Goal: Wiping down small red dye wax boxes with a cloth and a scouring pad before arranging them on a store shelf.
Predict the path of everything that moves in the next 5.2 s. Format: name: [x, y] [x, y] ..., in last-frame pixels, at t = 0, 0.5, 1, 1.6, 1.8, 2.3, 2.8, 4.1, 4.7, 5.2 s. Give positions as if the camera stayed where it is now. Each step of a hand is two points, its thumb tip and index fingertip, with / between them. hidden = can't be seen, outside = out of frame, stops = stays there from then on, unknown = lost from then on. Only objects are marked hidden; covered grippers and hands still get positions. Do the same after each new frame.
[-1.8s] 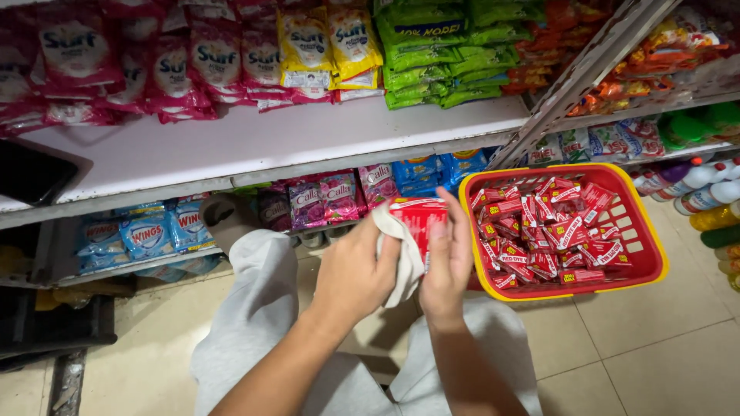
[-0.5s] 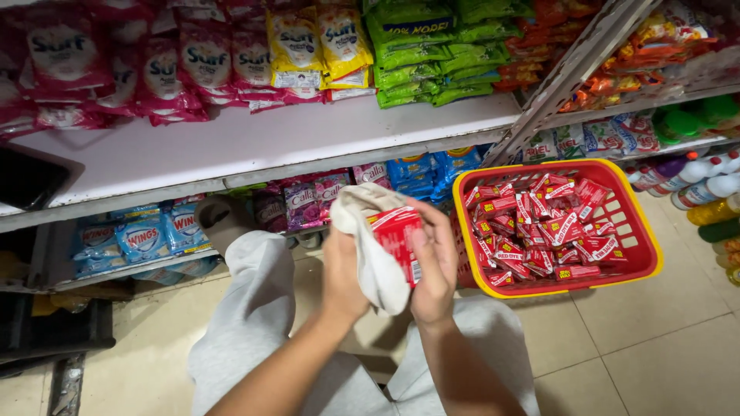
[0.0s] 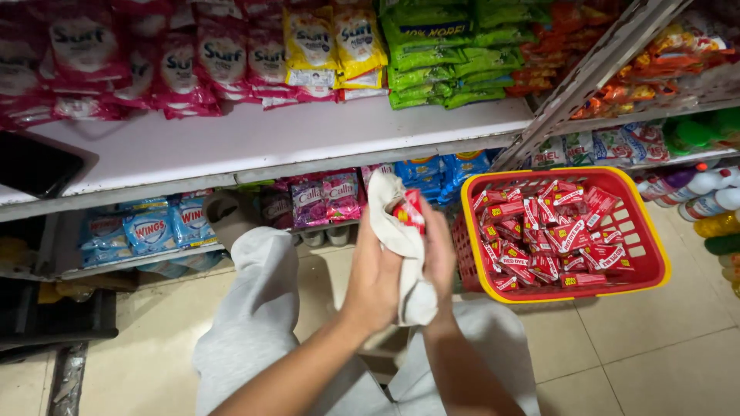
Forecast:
red triangular dye wax box: [409, 214] [419, 213] [401, 266] [413, 220] [405, 262] [427, 215] [439, 224] [458, 206] [468, 223] [441, 227]
white cloth with green scouring pad: [401, 245] [407, 263] [365, 215] [388, 212] [372, 214] [402, 231] [418, 244] [418, 240] [426, 239] [395, 217]
left hand: [394, 235]/[388, 190] [397, 248]/[390, 204] [357, 211]/[355, 173] [394, 231]/[389, 185] [362, 203]/[366, 182] [417, 256]/[402, 212] [426, 244]/[398, 197] [438, 261]/[431, 215] [436, 269]/[419, 212] [417, 248]/[412, 199]
right hand: [411, 232]/[420, 199] [410, 231]/[430, 188] [412, 247]/[383, 212] [423, 237]/[399, 214] [416, 240]/[387, 214] [449, 212]/[421, 183] [472, 207]/[429, 180] [453, 223]/[467, 174] [491, 226]/[481, 176] [473, 220]/[430, 185]

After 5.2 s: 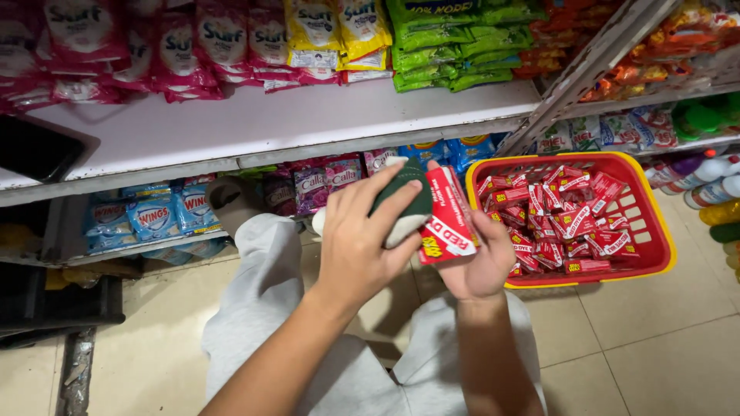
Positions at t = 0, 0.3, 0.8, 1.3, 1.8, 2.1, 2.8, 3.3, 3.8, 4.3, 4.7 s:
red triangular dye wax box: [447, 216] [461, 205] [460, 209] [450, 217] [443, 217] [438, 199] [435, 197] [439, 236] [438, 232] [434, 180] [450, 189]
white cloth with green scouring pad: [400, 206] [440, 248] [425, 232] [402, 209] [411, 214] [431, 237] [431, 242] [410, 215] [410, 211] [433, 232] [411, 211]
left hand: [422, 238]/[417, 186] [457, 287]/[471, 241] [445, 258]/[442, 214] [429, 232]/[418, 188] [427, 238]/[423, 195] [441, 264]/[438, 220] [441, 265]/[441, 221] [425, 234]/[416, 192] [427, 226]/[416, 189] [442, 252]/[438, 212] [425, 239]/[420, 193]
right hand: [480, 208]/[436, 173] [500, 199]/[456, 159] [494, 198]/[448, 162] [475, 201]/[434, 168] [456, 209]/[428, 170] [478, 194]/[433, 164] [491, 204]/[439, 172] [474, 204]/[425, 177] [460, 207]/[431, 173] [458, 197]/[450, 171] [457, 208]/[470, 161]

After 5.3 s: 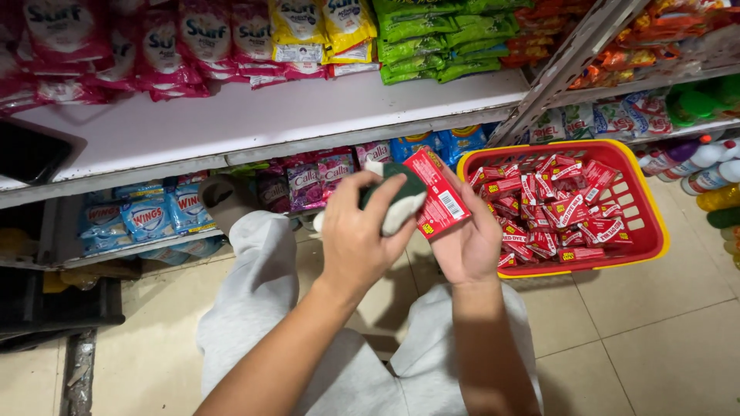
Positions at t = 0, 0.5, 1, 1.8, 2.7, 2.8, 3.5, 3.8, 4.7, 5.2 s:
red triangular dye wax box: [435, 193] [433, 192] [423, 185] [415, 195] [416, 186] [417, 168] [416, 166] [420, 181] [443, 208] [446, 212]
white cloth with green scouring pad: [391, 199] [398, 203] [428, 229] [390, 195] [394, 200] [412, 214] [419, 219] [394, 203] [416, 229] [411, 219]
left hand: [413, 219]/[399, 178] [422, 228]/[412, 186] [441, 257]/[439, 214] [408, 220]/[398, 178] [410, 221]/[401, 180] [424, 239]/[420, 195] [433, 244]/[427, 201] [413, 229]/[405, 187] [417, 251]/[425, 213] [414, 229]/[418, 194]
right hand: [469, 184]/[436, 157] [465, 183]/[433, 166] [463, 186]/[434, 168] [439, 192]/[416, 168] [442, 198]/[427, 156] [447, 190]/[450, 148] [446, 186]/[441, 161] [442, 191]/[435, 158] [466, 204]/[445, 184] [465, 203]/[446, 183]

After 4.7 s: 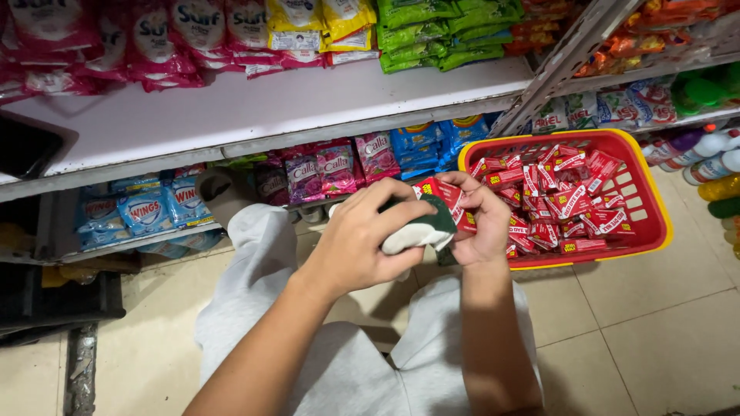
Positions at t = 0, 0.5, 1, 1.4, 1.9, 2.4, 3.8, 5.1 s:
red triangular dye wax box: [444, 202] [448, 207] [436, 215] [440, 193] [430, 169] [434, 170] [426, 162] [409, 165]
white cloth with green scouring pad: [416, 225] [411, 215] [389, 206] [399, 203] [409, 207] [407, 194] [399, 186] [417, 211]
left hand: [417, 248]/[425, 209] [415, 225]/[418, 190] [399, 207]/[396, 176] [406, 213]/[404, 181] [415, 226]/[413, 190] [423, 218]/[416, 179] [413, 215]/[403, 177] [429, 233]/[420, 194]
right hand: [468, 198]/[447, 178] [467, 198]/[447, 177] [460, 205]/[436, 182] [459, 188]/[442, 161] [449, 181]/[449, 145] [453, 175]/[436, 166] [447, 180]/[442, 163] [459, 178]/[438, 155]

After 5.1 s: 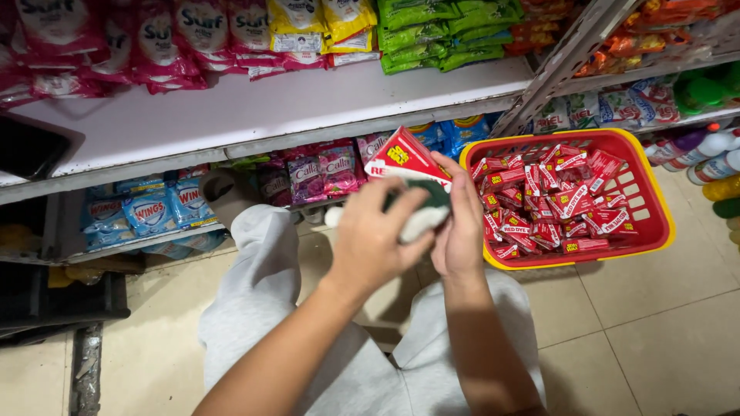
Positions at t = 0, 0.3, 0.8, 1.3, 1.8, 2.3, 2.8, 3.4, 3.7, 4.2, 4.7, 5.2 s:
red triangular dye wax box: [408, 164] [418, 165] [413, 158] [427, 168] [432, 171] [397, 177] [378, 161] [345, 167] [359, 152] [363, 146] [362, 136] [376, 136]
white cloth with green scouring pad: [416, 209] [401, 190] [405, 200] [390, 186] [388, 182] [372, 205] [357, 222] [320, 224] [333, 221] [357, 235] [353, 226] [355, 234]
left hand: [429, 231]/[419, 192] [418, 218]/[407, 178] [417, 212]/[407, 178] [397, 215]/[393, 171] [396, 203]/[387, 163] [387, 180]/[375, 152] [336, 159]/[373, 142] [288, 187]/[337, 126] [305, 192]/[349, 136] [319, 182]/[363, 138] [330, 193]/[356, 132] [349, 213]/[372, 144]
right hand: [458, 176]/[437, 154] [459, 184]/[445, 160] [444, 193]/[427, 170] [410, 208]/[436, 150] [421, 203]/[461, 143] [418, 201]/[453, 144] [378, 223]/[401, 157] [395, 221]/[371, 148] [364, 216]/[371, 147] [402, 186]/[419, 129] [353, 222]/[396, 145] [401, 193]/[421, 135]

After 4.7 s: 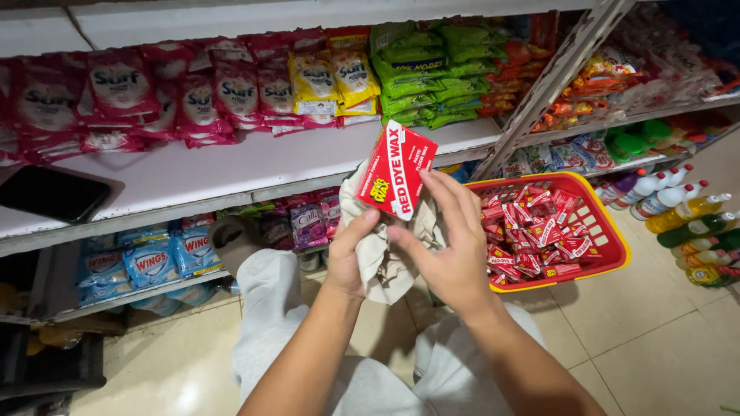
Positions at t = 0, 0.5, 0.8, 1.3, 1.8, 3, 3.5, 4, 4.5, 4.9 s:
red triangular dye wax box: [397, 171] [409, 169] [410, 171] [406, 174] [404, 174] outside outside outside outside outside
white cloth with green scouring pad: [387, 240] [393, 244] [391, 244] [391, 243] [392, 244] [402, 227] [404, 224] [408, 224] [416, 228] [442, 237]
left hand: [373, 213]/[385, 171] [392, 225]/[400, 178] [392, 224]/[397, 178] [381, 212]/[393, 177] [381, 213]/[393, 179] [386, 206]/[399, 175] [388, 202]/[405, 175] [391, 203]/[406, 178] [403, 204]/[418, 180] [430, 209]/[442, 192]
right hand: [392, 234]/[426, 174] [429, 209]/[445, 166] [429, 210]/[443, 169] [428, 214]/[435, 180] [412, 223]/[450, 170] outside outside outside outside [493, 127]/[487, 120]

